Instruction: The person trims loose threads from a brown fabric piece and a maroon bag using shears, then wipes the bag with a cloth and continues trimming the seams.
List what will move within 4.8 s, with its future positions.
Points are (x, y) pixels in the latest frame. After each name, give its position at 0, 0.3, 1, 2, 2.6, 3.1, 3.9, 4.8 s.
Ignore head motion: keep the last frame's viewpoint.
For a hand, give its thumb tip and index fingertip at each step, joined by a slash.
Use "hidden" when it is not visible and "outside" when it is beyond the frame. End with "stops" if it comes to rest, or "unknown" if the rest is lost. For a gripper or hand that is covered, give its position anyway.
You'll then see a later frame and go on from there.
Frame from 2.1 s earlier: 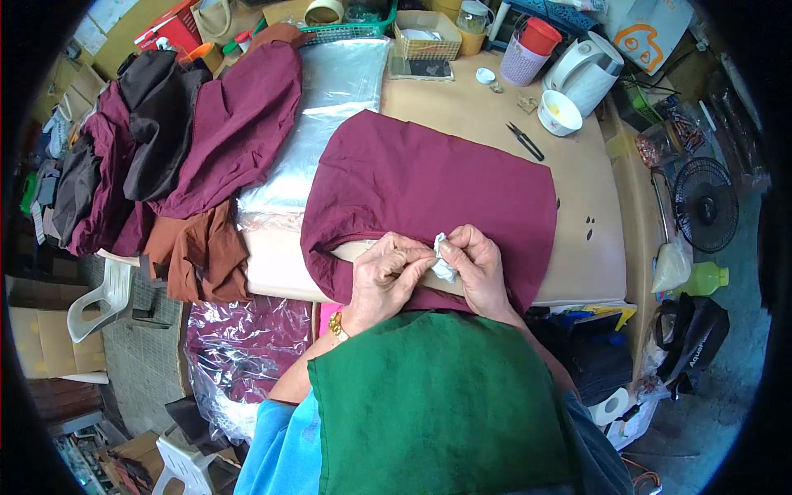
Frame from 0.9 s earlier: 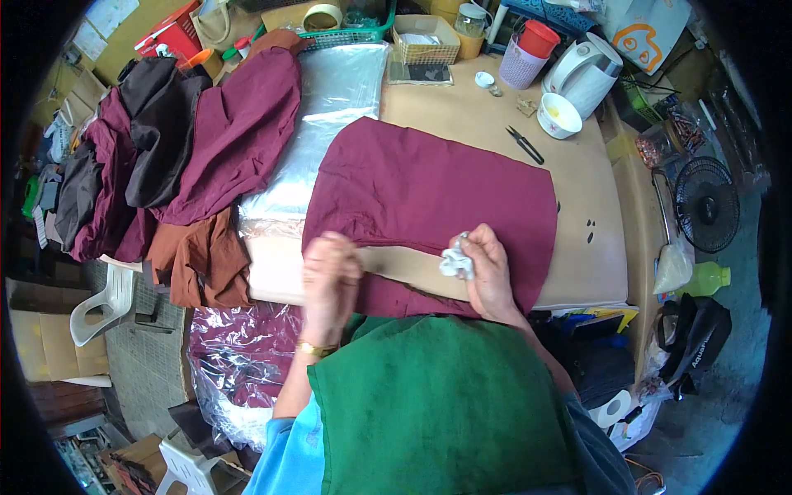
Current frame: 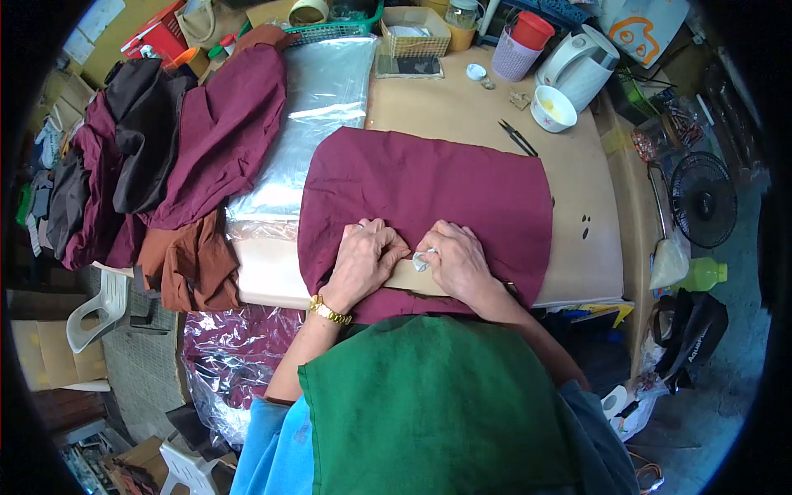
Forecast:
maroon fabric bag: (427, 198) (427, 197) (448, 178) (450, 155) stops
small crumpled white cloth: (422, 260) (420, 258) (469, 211) (395, 235) (380, 252) (403, 215) (402, 240) (388, 243)
left hand: (405, 248)/(399, 247) (405, 247)/(398, 247) (355, 268)/(368, 264) (392, 260)/(387, 222) (387, 260)/(374, 216) (388, 263)/(395, 243) (394, 259)/(387, 234) (389, 259)/(389, 237)
right hand: (429, 251)/(430, 247) (432, 252)/(432, 249) (468, 214)/(465, 211) (404, 240)/(408, 236) (388, 246)/(385, 240) (406, 212)/(403, 206) (407, 241)/(409, 237) (394, 247)/(398, 243)

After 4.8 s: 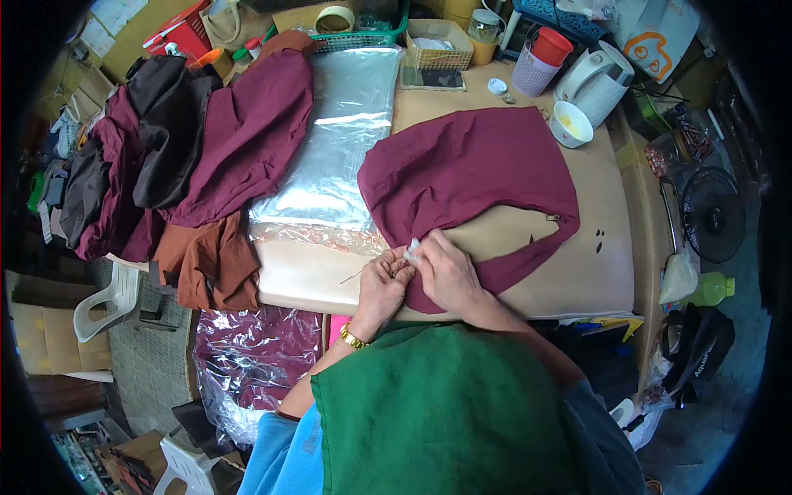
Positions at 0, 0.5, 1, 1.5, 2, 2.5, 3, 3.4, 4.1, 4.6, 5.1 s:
maroon fabric bag: (470, 167) (476, 171) (465, 192) (467, 200) (466, 199) (465, 198) (470, 196) (439, 184) (452, 184) stops
small crumpled white cloth: (412, 251) (416, 290) hidden hidden hidden hidden (445, 217) (427, 190) stops
black thread snips: (536, 149) (536, 149) (536, 149) (536, 149) (536, 149) (536, 149) (536, 149) (524, 140) (415, 243) (407, 239) (403, 235)
left hand: (411, 267)/(412, 245) (399, 269)/(404, 243) (376, 261)/(376, 251) (431, 263)/(436, 244) (403, 269)/(403, 245) (402, 255)/(400, 253) (404, 246)/(405, 250) (389, 227)/(395, 230) (388, 228)/(392, 230) stops
right hand: (418, 255)/(422, 252) (425, 274)/(427, 271) (470, 241)/(469, 236) (460, 244)/(469, 251) (459, 238)/(465, 247) (456, 239)/(465, 246) (449, 213)/(446, 201) (520, 132)/(528, 129) (420, 253)/(419, 231) (414, 246)/(419, 235) (413, 241)/(418, 238)

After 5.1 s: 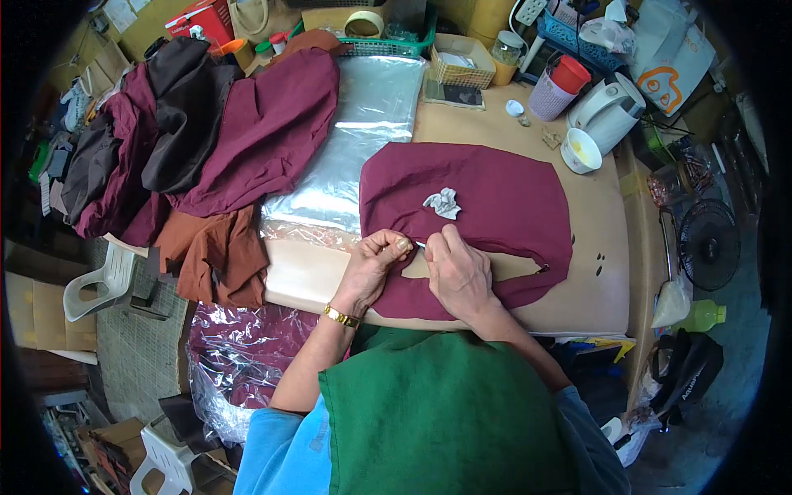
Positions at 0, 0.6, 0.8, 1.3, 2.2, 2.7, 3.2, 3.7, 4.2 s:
black thread snips: (423, 245) (428, 246) (412, 258) (415, 251) (480, 242) (479, 244) (481, 244) (441, 257) hidden
left hand: (402, 237)/(404, 241) (375, 227)/(379, 234) (378, 229)/(382, 236) (355, 233)/(363, 243) (422, 241)/(415, 248) (441, 250)/(435, 251) (432, 243)/(427, 244) (433, 243)/(426, 243) (359, 221)/(366, 240)
right hand: (430, 252)/(436, 249) (435, 252)/(432, 222) (416, 262)/(408, 240) (422, 258)/(418, 237) (471, 242)/(480, 241) (470, 244)/(479, 241) (469, 246)/(478, 236) (443, 263)/(441, 249) (461, 251)/(457, 237)

